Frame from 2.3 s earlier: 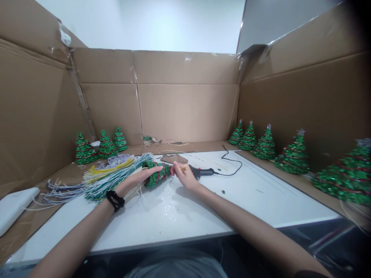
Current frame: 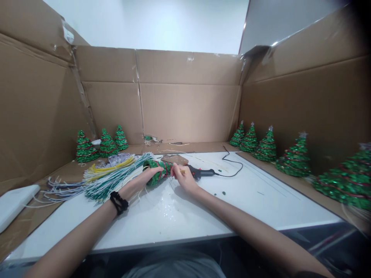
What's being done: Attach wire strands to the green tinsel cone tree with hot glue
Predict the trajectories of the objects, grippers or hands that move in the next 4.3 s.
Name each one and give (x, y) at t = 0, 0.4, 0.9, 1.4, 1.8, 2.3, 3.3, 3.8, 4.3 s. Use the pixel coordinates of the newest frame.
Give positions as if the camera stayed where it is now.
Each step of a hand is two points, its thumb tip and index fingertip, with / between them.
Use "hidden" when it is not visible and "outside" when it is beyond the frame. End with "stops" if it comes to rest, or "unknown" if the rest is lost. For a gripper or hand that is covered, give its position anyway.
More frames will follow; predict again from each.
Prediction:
left hand: (163, 169)/(168, 173) (154, 170)/(159, 169) (150, 172)/(157, 168) (156, 163)/(157, 167) (148, 153)/(140, 164) (162, 161)/(165, 163) (170, 167)/(175, 164) (168, 166)/(170, 167) (167, 165)/(168, 167)
right hand: (174, 164)/(175, 177) (171, 165)/(171, 176) (173, 164)/(172, 176) (175, 163)/(173, 174) (179, 160)/(178, 166) (178, 162)/(172, 171) (175, 162)/(179, 172) stops

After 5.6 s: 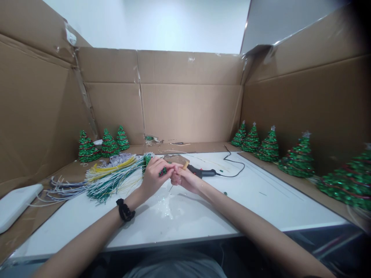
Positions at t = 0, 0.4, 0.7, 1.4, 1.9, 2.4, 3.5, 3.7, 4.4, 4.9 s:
thin wooden stick: (180, 175) (180, 175) (179, 175) (178, 175) (178, 175) (178, 175) (178, 175) (178, 175) (189, 162) (192, 162)
left hand: (172, 168)/(173, 170) (171, 167)/(172, 170) (170, 166)/(171, 170) (170, 167)/(171, 171) (170, 167)/(173, 168) (168, 167)/(170, 170) (169, 167)/(169, 173) (167, 165)/(167, 170) (172, 172)/(174, 172) (174, 173)/(172, 181)
right hand: (175, 165)/(176, 173) (174, 166)/(175, 173) (175, 166)/(175, 174) (175, 166)/(174, 175) (174, 166)/(173, 175) (174, 166)/(173, 175) (173, 166)/(173, 174) (172, 166)/(172, 174) (189, 151)/(191, 157) (191, 150)/(191, 156)

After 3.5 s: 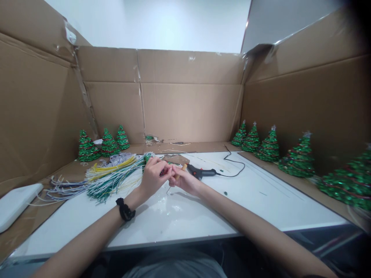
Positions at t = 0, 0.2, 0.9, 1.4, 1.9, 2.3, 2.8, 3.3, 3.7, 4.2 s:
thin wooden stick: (179, 175) (178, 175) (189, 162) (192, 162) (191, 161) (194, 160) (207, 154) (203, 161) (187, 168) (186, 169)
left hand: (169, 167)/(169, 173) (167, 165)/(167, 169) (172, 172)/(174, 172) (174, 173)/(172, 180) (174, 173)/(171, 178) (174, 172)/(168, 176) (178, 181)/(172, 186) (185, 190)/(185, 194) (186, 195)/(188, 201) (186, 197)/(188, 203)
right hand: (173, 166)/(173, 174) (172, 166)/(172, 173) (189, 150)/(191, 156) (191, 150)/(191, 155) (175, 161)/(180, 169) (178, 158)/(182, 169) (192, 146)/(196, 158) (186, 152)/(185, 164) (171, 167)/(180, 174) (179, 158)/(176, 166)

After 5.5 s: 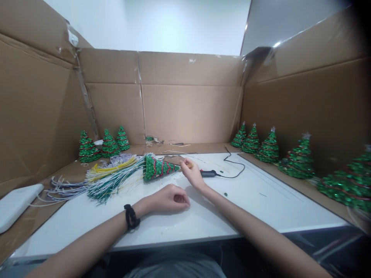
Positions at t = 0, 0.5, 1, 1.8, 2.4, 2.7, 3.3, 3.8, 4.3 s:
thin wooden stick: (188, 164) (194, 161) (192, 165) (183, 170) (182, 171) (183, 171) (182, 171) (184, 171) (185, 169)
left hand: (187, 207)/(189, 208) (188, 205)/(187, 208) (177, 184)/(178, 185) (165, 170)/(164, 164) (165, 170)/(165, 164) (165, 170)/(164, 164) (164, 172)/(163, 162) stops
right hand: (180, 161)/(185, 168) (187, 155)/(189, 156) (184, 159)/(185, 168) (177, 166)/(180, 174) (177, 167)/(180, 175) (177, 166)/(180, 174) (175, 167)/(178, 175) (179, 169)/(175, 174) (181, 160)/(175, 172)

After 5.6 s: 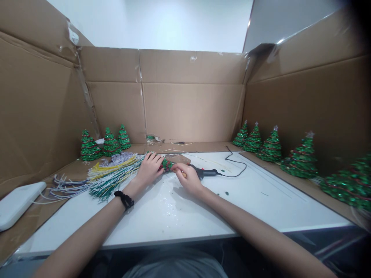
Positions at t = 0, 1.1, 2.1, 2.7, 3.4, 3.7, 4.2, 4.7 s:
thin wooden stick: (181, 172) (180, 173) (171, 171) (170, 171) (171, 170) (172, 164) stops

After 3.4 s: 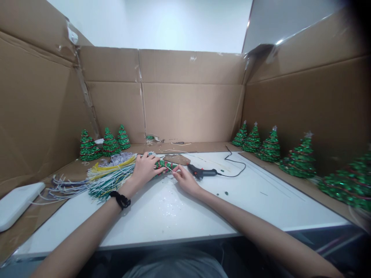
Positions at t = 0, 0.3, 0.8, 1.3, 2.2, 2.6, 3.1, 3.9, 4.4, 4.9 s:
right hand: (173, 172)/(175, 174) (174, 169)/(175, 172) (177, 168)/(175, 171) (179, 169)/(176, 171) (182, 170)/(177, 173) (182, 171)/(177, 173) (180, 170)/(175, 171) (174, 171)/(176, 171) (172, 170)/(176, 173) (173, 174)/(175, 174)

